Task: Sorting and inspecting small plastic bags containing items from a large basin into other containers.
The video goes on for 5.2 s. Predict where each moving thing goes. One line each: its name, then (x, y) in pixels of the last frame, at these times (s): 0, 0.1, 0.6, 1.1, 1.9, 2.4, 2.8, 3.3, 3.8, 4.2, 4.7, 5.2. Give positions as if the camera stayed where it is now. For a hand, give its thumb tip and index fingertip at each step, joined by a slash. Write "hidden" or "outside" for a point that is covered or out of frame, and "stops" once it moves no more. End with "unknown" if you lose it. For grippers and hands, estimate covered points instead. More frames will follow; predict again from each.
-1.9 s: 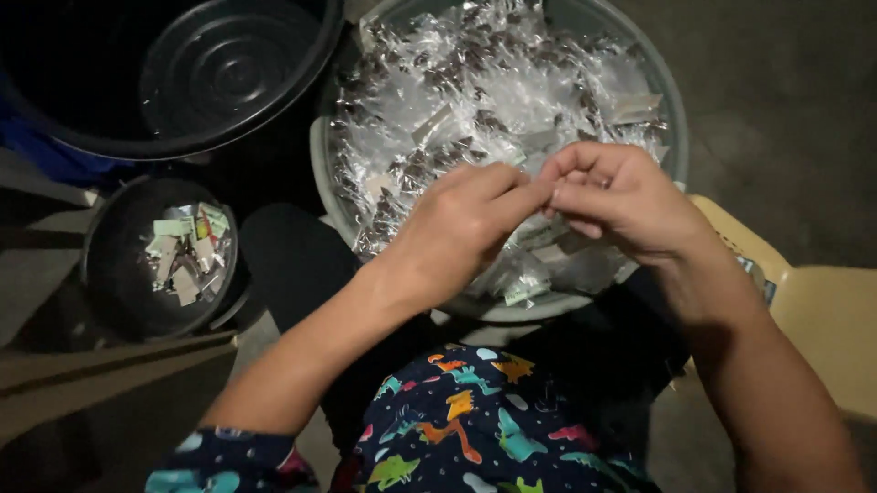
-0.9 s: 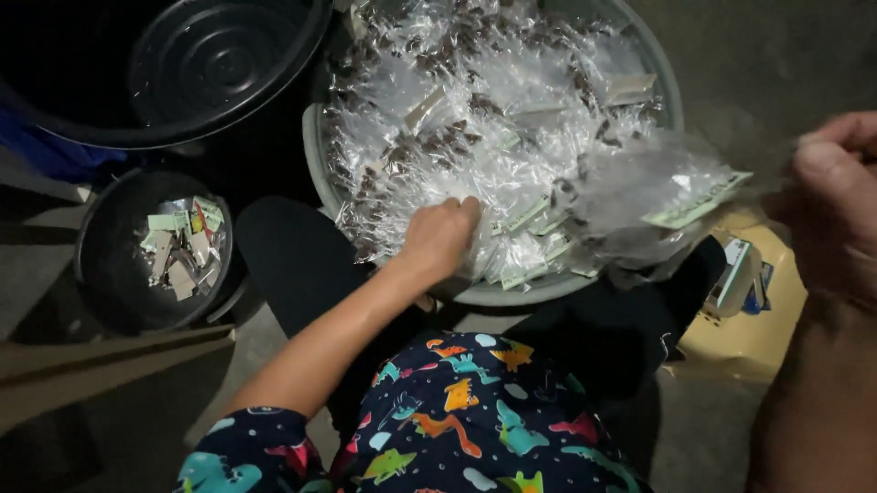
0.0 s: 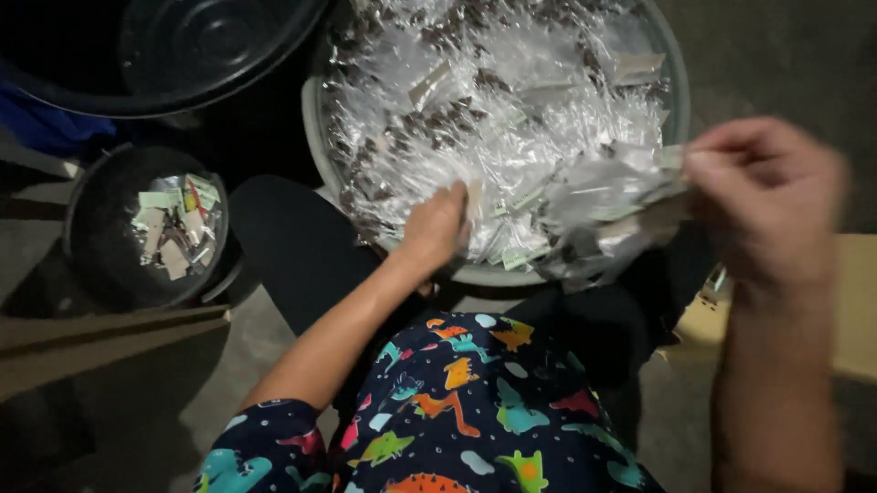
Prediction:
bundle of clear packets with green labels: (614, 212) (623, 217) (584, 219) (553, 219) (548, 181) (569, 179) (619, 160) (613, 165) (625, 183) (613, 199) (668, 190) (619, 166)
clear packet with card header: (466, 212) (473, 209) (491, 143) (514, 148) hidden hidden hidden hidden hidden hidden hidden hidden
clear packet with card header: (429, 82) (429, 82) (429, 82) (429, 82) (429, 82) (429, 82) (445, 53) (610, 66) hidden hidden hidden hidden
clear packet with card header: hidden hidden hidden hidden hidden hidden hidden hidden (570, 65) (570, 65) (552, 71) (663, 52)
left hand: (459, 225)/(462, 213) (465, 223)/(466, 210) (480, 139)/(482, 128) (503, 145)/(521, 125) (515, 81)/(520, 82) (508, 64)/(519, 31) (437, 74)/(442, 60) (594, 86)/(606, 62) (612, 115)/(614, 109) (720, 172)/(739, 143) (547, 85)/(539, 91) (620, 88)/(644, 54)
right hand: (688, 159)/(699, 146) (734, 159)/(748, 145) (576, 146)/(573, 144) (525, 138)/(526, 139) (566, 138)/(577, 112) (752, 86)/(758, 88) (699, 54)/(710, 41) (601, 73)/(604, 75) (614, 135)/(622, 120) (730, 170)/(739, 155) outside (648, 69)/(650, 68)

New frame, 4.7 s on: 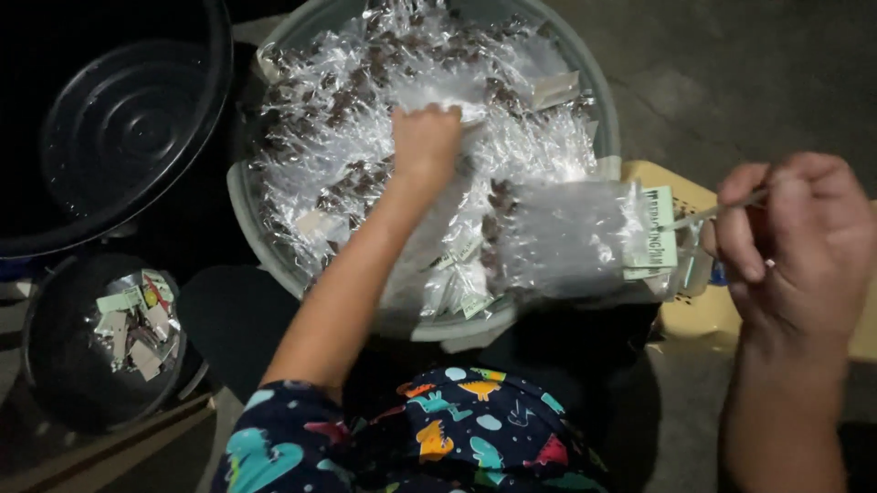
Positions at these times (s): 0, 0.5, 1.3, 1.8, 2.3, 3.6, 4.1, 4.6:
bundle of clear packets with green labels: (582, 240) (522, 235) (505, 252) (594, 206) (623, 177) (527, 255) (588, 243) (569, 247)
clear packet with card header: (459, 123) (522, 138) hidden hidden hidden hidden hidden hidden
left hand: (460, 133)/(455, 140) (503, 160)/(520, 123) (500, 149)/(495, 154) (585, 173)/(559, 129) (450, 289)/(446, 276) (477, 165)/(480, 166) (529, 205)/(516, 205) (427, 176)/(440, 185)
right hand: (772, 178)/(777, 183) (526, 138)/(527, 137) (551, 194)/(564, 177) (608, 71)/(632, 7) (798, 72)/(762, 77) (539, 191)/(551, 175) (712, 150)/(713, 148) (622, 168)/(628, 154)

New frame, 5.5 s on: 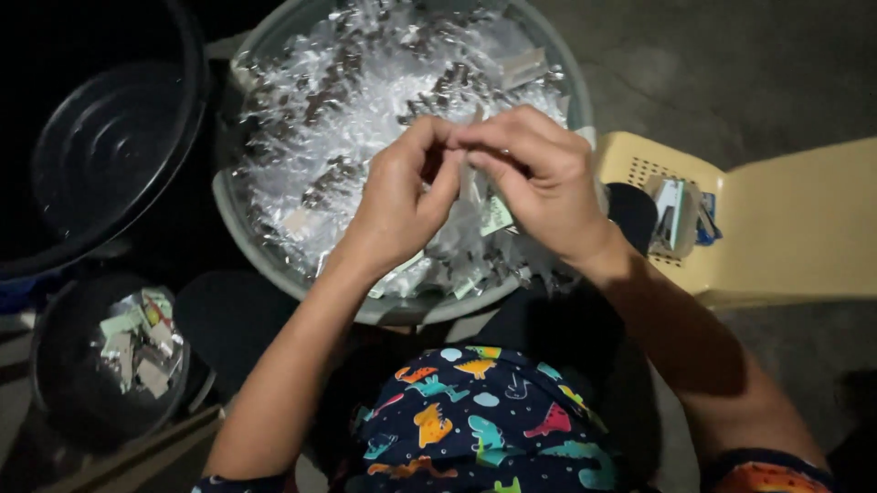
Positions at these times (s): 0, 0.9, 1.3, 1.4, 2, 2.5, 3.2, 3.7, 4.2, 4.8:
bundle of clear packets with green labels: (514, 233) (554, 227) (552, 237) (554, 238) (521, 286) (513, 277) (541, 286) (562, 255) (506, 256) (505, 260)
clear packet with card header: hidden (406, 170) (406, 170) (406, 170) (406, 170) (406, 170) (406, 170) (408, 164) (437, 155) (466, 176)
left hand: (458, 151)/(463, 152) (449, 239)/(435, 242) (395, 232)/(386, 236) (359, 213)/(356, 214) (468, 213)/(472, 194) (486, 206)/(484, 209) (552, 167)/(543, 162) (401, 179)/(402, 175) (424, 152)/(430, 140) (453, 172)/(465, 151)
right hand: (468, 152)/(458, 134) (619, 110)/(621, 110) (621, 107)/(625, 112) (616, 118)/(618, 119) (488, 206)/(491, 210) (497, 201)/(488, 189) (549, 165)/(554, 158) (677, 117)/(684, 115) (479, 155)/(475, 157) (469, 165)/(470, 161)

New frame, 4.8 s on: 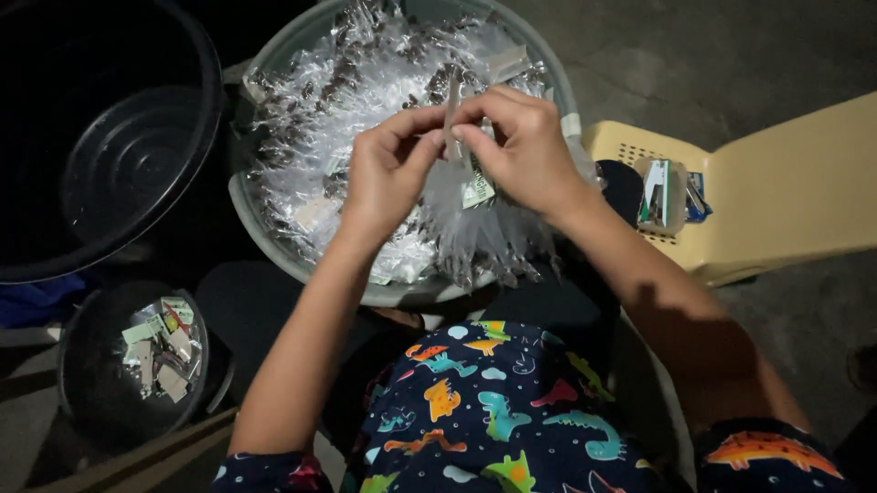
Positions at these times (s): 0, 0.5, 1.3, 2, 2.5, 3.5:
bundle of clear packets with green labels: (493, 212) (482, 206) (434, 227) (452, 213) (457, 211) (450, 221)
left hand: (442, 133)/(452, 115) (376, 93)/(377, 97) (354, 139)/(361, 135) (376, 152)/(374, 125) (382, 158)/(376, 159) (370, 173)/(350, 133)
right hand: (456, 129)/(457, 125) (467, 153)/(451, 144) (365, 157)/(358, 128) (380, 99)/(401, 80) (389, 156)/(384, 153) (352, 161)/(352, 161)

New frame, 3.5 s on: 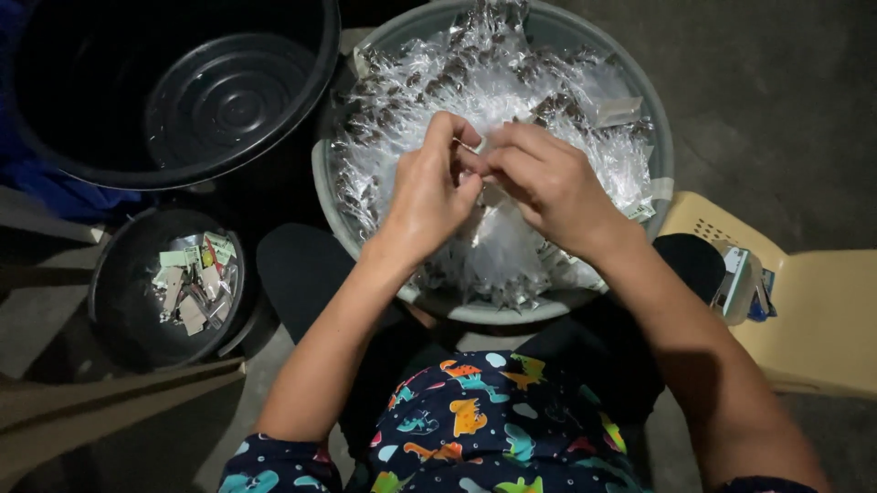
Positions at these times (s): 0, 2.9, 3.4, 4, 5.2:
bundle of clear packets with green labels: (500, 240) (190, 115) stops
thin clear plastic strip: hidden hidden hidden (392, 217) (617, 315)
right hand: (475, 171)/(474, 170) (550, 179)/(547, 176) (542, 192)/(536, 180) (435, 213)/(424, 190) (648, 307)/(652, 269)

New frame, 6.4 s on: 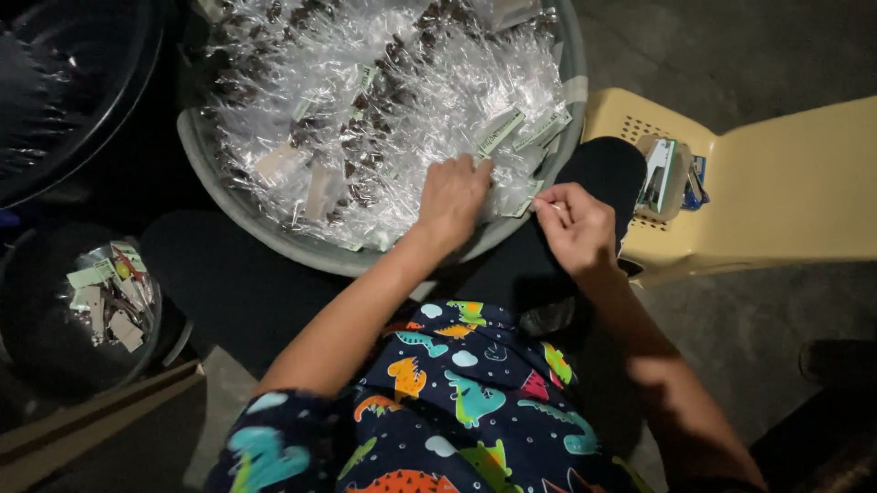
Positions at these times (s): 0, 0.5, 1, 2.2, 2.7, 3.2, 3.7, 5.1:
thin clear plastic strip: (548, 208) (512, 195) (502, 197) (511, 204) (563, 206) (614, 177) (646, 212) (589, 175)
small bunch of clear labeled packets: (473, 167) (472, 171) (484, 172) (484, 189) (491, 190) (568, 222) (554, 218) (551, 217)
clear packet with card header: (500, 133) (500, 133) (500, 133) (500, 133) (500, 133) (500, 133) (492, 124) (556, 174)
left hand: (479, 191)/(481, 183) (478, 194)/(476, 174) (494, 199)/(493, 198) (509, 204)/(513, 198) (424, 121)/(448, 129) (618, 175)/(623, 165) (471, 139)/(478, 135) (540, 190)/(544, 172)
right hand: (536, 209)/(538, 204) (502, 192)/(502, 186) (504, 198)/(503, 197) (517, 207)/(516, 202) (583, 198)/(585, 200) (620, 177)/(622, 168) (707, 178)/(702, 179) (582, 170)/(582, 170)

